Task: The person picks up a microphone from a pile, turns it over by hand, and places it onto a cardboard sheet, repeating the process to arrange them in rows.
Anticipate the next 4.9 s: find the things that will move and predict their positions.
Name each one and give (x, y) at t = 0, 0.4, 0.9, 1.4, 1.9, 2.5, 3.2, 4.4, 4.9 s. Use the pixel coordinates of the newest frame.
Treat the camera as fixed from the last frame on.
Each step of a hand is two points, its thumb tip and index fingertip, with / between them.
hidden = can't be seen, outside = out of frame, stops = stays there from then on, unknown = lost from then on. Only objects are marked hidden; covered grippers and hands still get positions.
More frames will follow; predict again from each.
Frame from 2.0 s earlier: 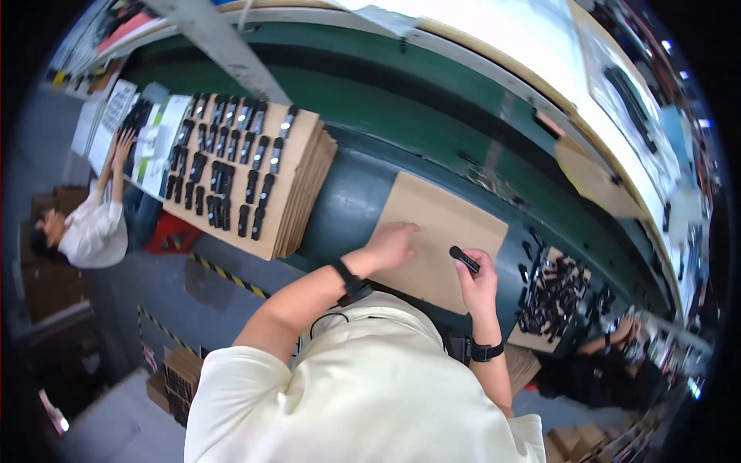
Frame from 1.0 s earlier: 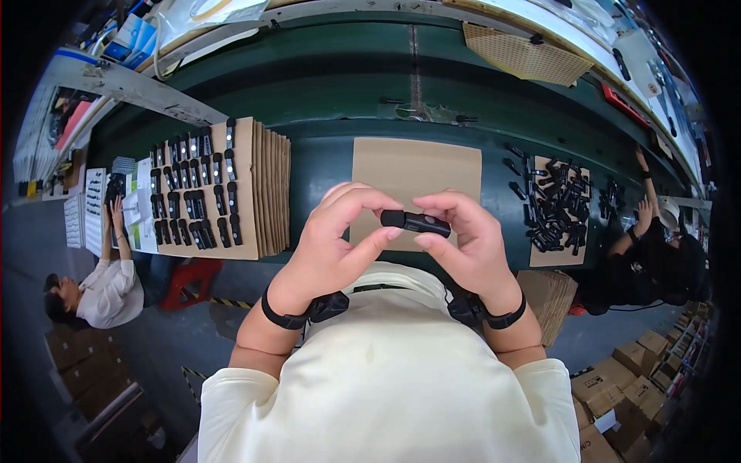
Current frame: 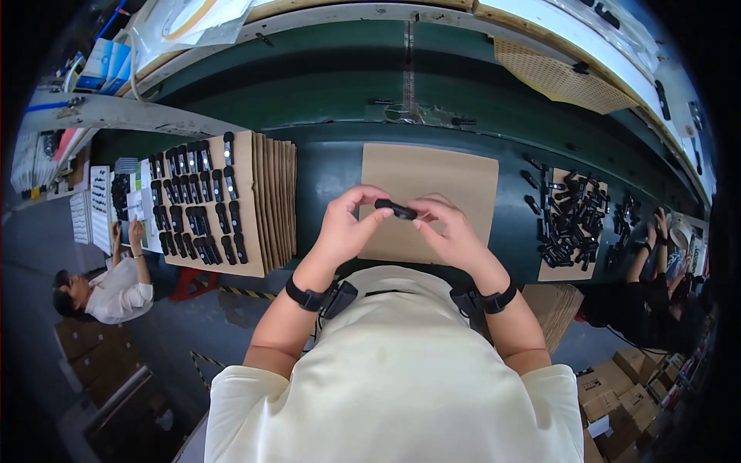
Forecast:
black clip-on microphone: (396, 210) (372, 160) stops
black clip-on microphone: (380, 102) (380, 102) (380, 102) (380, 102) (388, 121) (399, 148) (425, 231) (387, 165) (387, 164)
black clip-on microphone: (463, 122) (463, 122) (463, 122) (463, 122) (420, 115) (450, 146) (491, 251) (448, 190) (447, 185)
left hand: (387, 212)/(385, 196) (371, 163)/(370, 153) (374, 160)/(371, 152) (367, 150)/(362, 142) (333, 116)/(329, 107) (393, 161)/(394, 141) (419, 245)/(421, 214) (387, 160)/(386, 155) (388, 156)/(388, 148)
right hand: (415, 229)/(411, 206) (419, 208)/(413, 170) unknown

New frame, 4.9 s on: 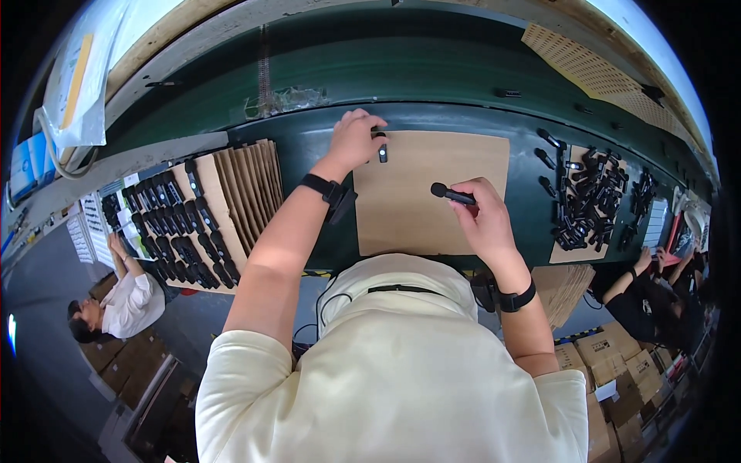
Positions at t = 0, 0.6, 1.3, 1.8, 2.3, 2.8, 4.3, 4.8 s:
black clip-on microphone: (453, 194) (450, 281) (457, 359) (429, 211) (401, 143) stops
black clip-on microphone: (507, 94) (507, 94) (507, 94) (507, 94) (507, 94) (507, 94) (425, 325) (430, 361)
left hand: (382, 139)/(382, 129) (430, 252)/(426, 229) (435, 304)/(429, 277) (405, 219)/(398, 194) (390, 220)/(387, 206) (387, 211)/(384, 198) (413, 299)/(416, 286) (411, 326)/(409, 309)
right hand: (454, 204)/(457, 191) (439, 252)/(449, 234) (445, 297)/(456, 285) (430, 213)/(437, 201) (397, 149)/(408, 146) (411, 146)/(422, 140) (441, 304)/(452, 287) (441, 326)/(453, 317)

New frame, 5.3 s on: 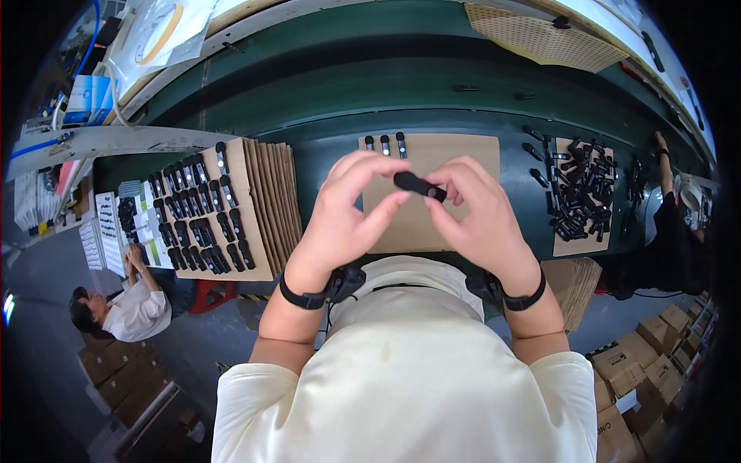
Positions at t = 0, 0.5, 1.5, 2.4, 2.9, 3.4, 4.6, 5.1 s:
black clip-on microphone: (419, 186) (418, 147) stops
black clip-on microphone: (465, 88) (465, 88) (431, 89) (443, 187) (444, 212) (430, 183) (432, 146) (432, 146)
black clip-on microphone: (524, 96) (524, 96) (524, 96) (524, 96) (524, 96) (524, 96) (425, 83) (419, 97)
left hand: (399, 195)/(398, 171) (354, 162)/(352, 153) (357, 161)/(357, 154) (416, 212)/(410, 181) (414, 228)/(411, 199) (405, 196)/(404, 172) (366, 171)/(365, 163) (364, 158)/(365, 150)
right hand: (434, 200)/(435, 181) (416, 158)/(426, 156) (430, 101)/(430, 88) (430, 211)/(432, 184) (434, 226)/(439, 200) (437, 194)/(437, 178) (428, 100)/(429, 85) (420, 135)/(422, 118)

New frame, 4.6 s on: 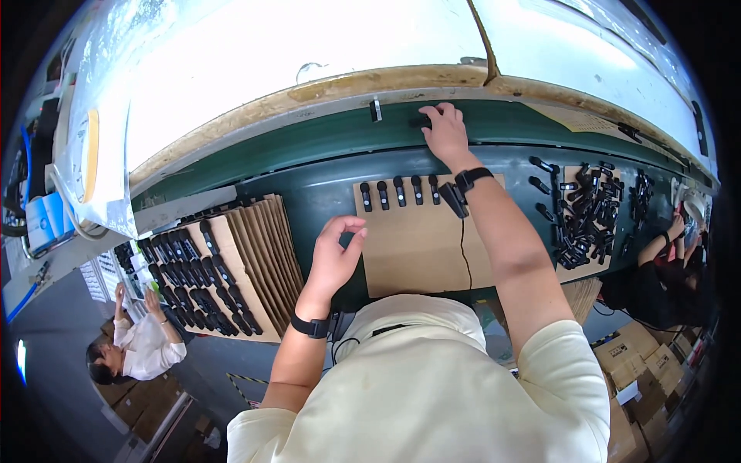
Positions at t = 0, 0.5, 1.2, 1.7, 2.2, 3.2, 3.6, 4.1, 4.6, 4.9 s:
black clip-on microphone: (424, 120) (424, 202) (428, 311) (453, 185) (458, 182) (448, 185) stops
left hand: (363, 232)/(361, 222) (361, 238)/(361, 227) (409, 300)/(406, 281) (365, 267)/(360, 254) (375, 268)/(368, 257) (320, 361)/(316, 358) (325, 376)/(328, 376) (315, 360)/(318, 358) (313, 319)/(317, 316) (358, 300)/(359, 298)
right hand: (425, 128)/(426, 111) (422, 206)/(424, 188) (442, 294)/(444, 286) (453, 193)/(459, 190) (459, 189)/(470, 178) (339, 266)/(340, 253) (341, 248)/(348, 246) (366, 267)/(371, 262) (414, 295)/(415, 288) (486, 279)/(486, 272)

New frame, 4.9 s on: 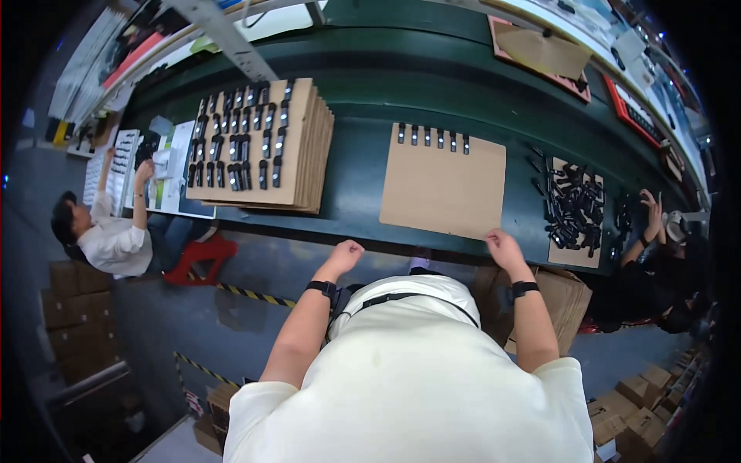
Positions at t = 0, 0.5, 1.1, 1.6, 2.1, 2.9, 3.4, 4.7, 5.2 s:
black clip-on microphone: (536, 150) (536, 150) (531, 150) (532, 148) (525, 129) (554, 146) (556, 151) (479, 147) (477, 144)
left hand: (359, 249)/(359, 250) (387, 190)/(385, 193) (426, 149)/(425, 148) (441, 151)/(441, 151) (484, 144)/(486, 132) (509, 184)/(517, 162) (506, 187)/(512, 164) (376, 200)/(371, 197) (377, 202)/(372, 198)
right hand: (486, 241)/(486, 238) (536, 231)/(536, 228) (529, 159)/(531, 153) (529, 158)/(532, 151) (518, 148)/(517, 135) (520, 184)/(529, 158) (521, 192)/(531, 168) (471, 165)/(478, 164) (469, 160)/(476, 160)

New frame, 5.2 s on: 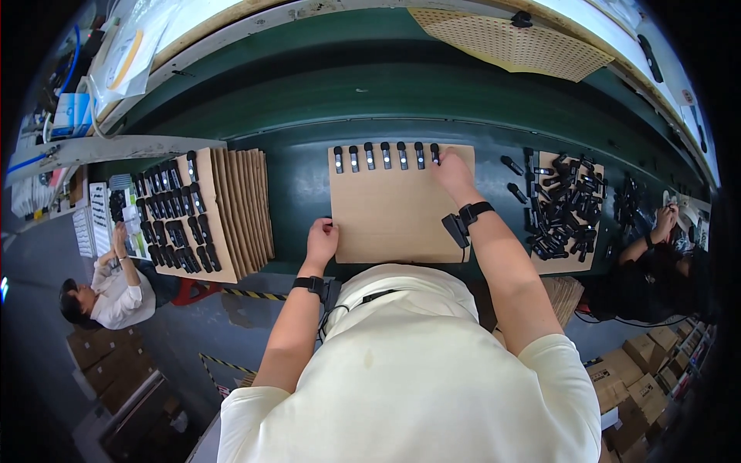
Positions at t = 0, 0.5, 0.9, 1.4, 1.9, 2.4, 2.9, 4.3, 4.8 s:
black clip-on microphone: (512, 166) (512, 166) (503, 164) (416, 269) (404, 341) (404, 342) (409, 322) (449, 155) (448, 157)
left hand: (335, 225)/(330, 221) (316, 219)/(311, 215) (318, 201)/(315, 196) (399, 262)/(399, 235) (394, 318)/(395, 306) (390, 321)/(394, 311) (396, 322)/(388, 305) (344, 214)/(338, 199) (341, 211)/(337, 199)
right hand: (433, 163)/(443, 160) (467, 154)/(476, 146) (497, 168)/(502, 158) (419, 258)/(418, 237) (419, 310)/(413, 303) (415, 318)/(412, 316) (426, 314)/(425, 300) (448, 163)/(455, 163) (469, 156)/(478, 155)

